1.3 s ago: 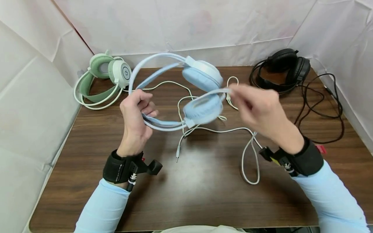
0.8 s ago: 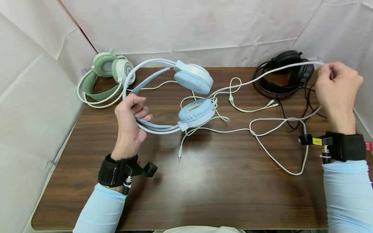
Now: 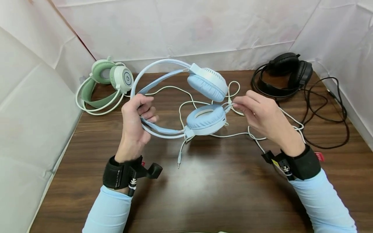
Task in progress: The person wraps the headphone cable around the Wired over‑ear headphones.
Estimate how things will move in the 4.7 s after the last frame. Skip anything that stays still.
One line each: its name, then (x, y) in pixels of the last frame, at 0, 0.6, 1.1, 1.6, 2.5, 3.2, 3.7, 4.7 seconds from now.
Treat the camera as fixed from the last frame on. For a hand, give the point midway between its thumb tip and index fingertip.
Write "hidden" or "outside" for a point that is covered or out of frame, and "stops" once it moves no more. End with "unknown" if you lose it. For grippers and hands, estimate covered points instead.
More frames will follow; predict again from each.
light blue wired over-ear headphones: hidden (189, 104) (202, 120) (208, 127) (194, 97) (166, 77) (166, 87) (198, 113)

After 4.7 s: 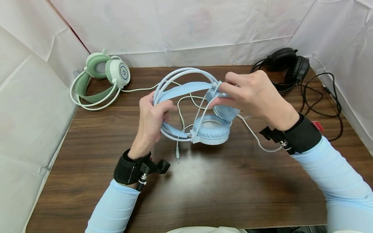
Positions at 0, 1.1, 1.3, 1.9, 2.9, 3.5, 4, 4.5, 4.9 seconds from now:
light blue wired over-ear headphones: (199, 109) (210, 119) (210, 118) (198, 96) (167, 68) (147, 64) (157, 75) (178, 94) (191, 110)
left hand: (163, 106) (157, 110) (155, 110) (140, 99) (117, 93) (100, 92) (115, 91) (138, 101) (151, 113)
right hand: (217, 100) (246, 69) (249, 70) (247, 79) (199, 117) (197, 141) (195, 133) (206, 99) (209, 87)

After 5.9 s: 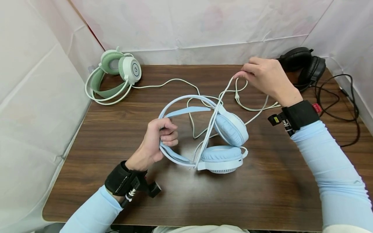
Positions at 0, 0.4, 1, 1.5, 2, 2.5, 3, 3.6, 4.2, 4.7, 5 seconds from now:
light blue wired over-ear headphones: (210, 136) (208, 140) (206, 135) (187, 107) (174, 96) (168, 92) (167, 86) (164, 92) (185, 107) (192, 119) (198, 128)
left hand: (161, 130) (159, 131) (154, 129) (134, 116) (127, 113) (119, 110) (116, 107) (120, 108) (142, 115) (152, 121) (155, 125)
right hand: (237, 76) (246, 76) (246, 83) (245, 88) (237, 97) (216, 129) (201, 151) (199, 154) (202, 123) (204, 117) (212, 102)

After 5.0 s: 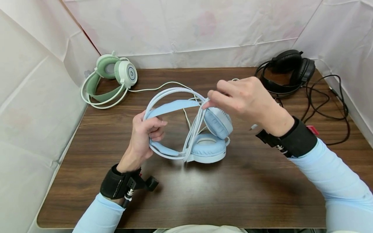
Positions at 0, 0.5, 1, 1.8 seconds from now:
light blue wired over-ear headphones: (194, 127) (195, 131) (197, 136) (196, 139)
left hand: (150, 125) (149, 129) (149, 131) (143, 130)
right hand: (205, 101) (220, 81) (231, 68) (252, 64)

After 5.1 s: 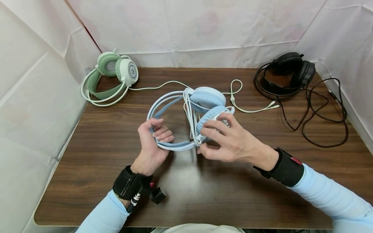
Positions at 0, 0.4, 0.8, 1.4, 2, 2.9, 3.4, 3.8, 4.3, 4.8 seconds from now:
light blue wired over-ear headphones: (194, 118) (195, 119) (195, 119) (187, 120) (182, 117) (122, 124) (117, 119) (124, 119) stops
left hand: (152, 126) (154, 127) (156, 129) (151, 128) (134, 108) (104, 94) (104, 97) (113, 100) (115, 101) (116, 103)
right hand: (195, 145) (195, 143) (195, 136) (187, 136) (183, 132) (122, 138) (115, 138) (143, 136) (267, 84) (276, 88)

